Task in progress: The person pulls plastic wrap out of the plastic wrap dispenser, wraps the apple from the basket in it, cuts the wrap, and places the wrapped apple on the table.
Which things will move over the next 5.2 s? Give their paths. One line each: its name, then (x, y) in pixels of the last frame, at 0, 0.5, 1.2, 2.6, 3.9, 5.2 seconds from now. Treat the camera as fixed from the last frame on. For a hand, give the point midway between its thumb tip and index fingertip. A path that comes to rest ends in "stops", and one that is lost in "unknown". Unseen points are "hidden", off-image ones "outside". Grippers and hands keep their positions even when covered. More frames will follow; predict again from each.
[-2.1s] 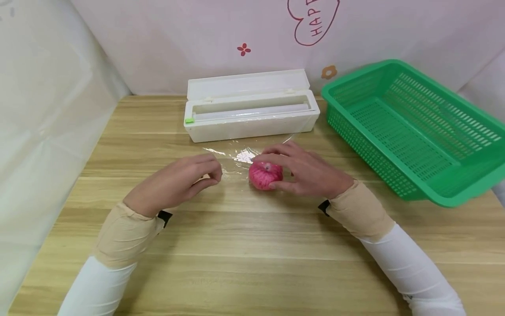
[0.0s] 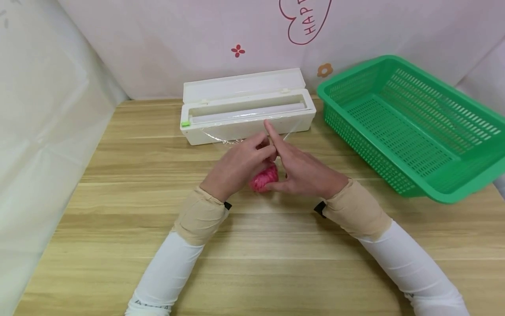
pink-red apple: (264, 177) (264, 176) (261, 175) (258, 167) (256, 157) (253, 155)
clear plastic wrap sheet: (245, 131) (246, 130) (256, 135) (251, 137) (251, 132) (250, 133)
left hand: (278, 162) (278, 163) (272, 163) (260, 174) (256, 161) (252, 146)
right hand: (269, 156) (268, 157) (271, 175) (268, 158) (265, 155) (268, 143)

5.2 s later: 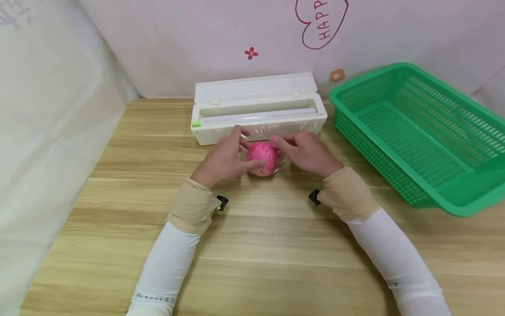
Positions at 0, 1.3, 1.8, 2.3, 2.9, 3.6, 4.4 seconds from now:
pink-red apple: (263, 158) (264, 144) (263, 143) (263, 143) (263, 141) (263, 140) (263, 133)
left hand: (262, 148) (261, 151) (264, 146) (264, 145) (263, 145) (262, 143) (263, 134)
right hand: (278, 146) (276, 139) (281, 132) (273, 145) (276, 142) (274, 140) (275, 132)

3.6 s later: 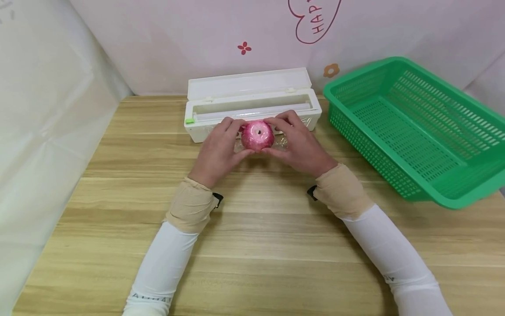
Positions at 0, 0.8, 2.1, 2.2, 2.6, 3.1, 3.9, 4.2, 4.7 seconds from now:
pink-red apple: (257, 136) (257, 129) (258, 128) (258, 127) (257, 128) (258, 126) (258, 125) (256, 122) hidden
left hand: (256, 139) (257, 131) (253, 133) (255, 132) (256, 134) (252, 127) (255, 127) (255, 125) unknown
right hand: (269, 137) (269, 128) (269, 131) (269, 130) (267, 132) (272, 128) (269, 125) (268, 123) unknown

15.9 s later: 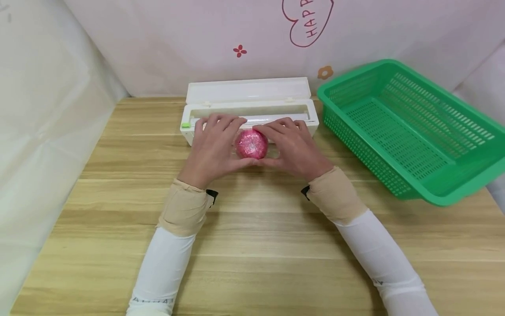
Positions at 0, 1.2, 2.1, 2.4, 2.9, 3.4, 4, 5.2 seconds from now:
pink-red apple: (251, 145) (251, 137) (249, 130) (249, 130) (249, 130) (250, 132) stops
clear plastic wrap sheet: (252, 142) (259, 135) (253, 130) stops
left hand: (257, 144) (254, 137) (238, 126) (239, 127) (245, 128) (249, 133) (243, 135) (252, 138)
right hand: (260, 146) (283, 116) (283, 114) (285, 109) (282, 117) (276, 123) (268, 134) (267, 134)

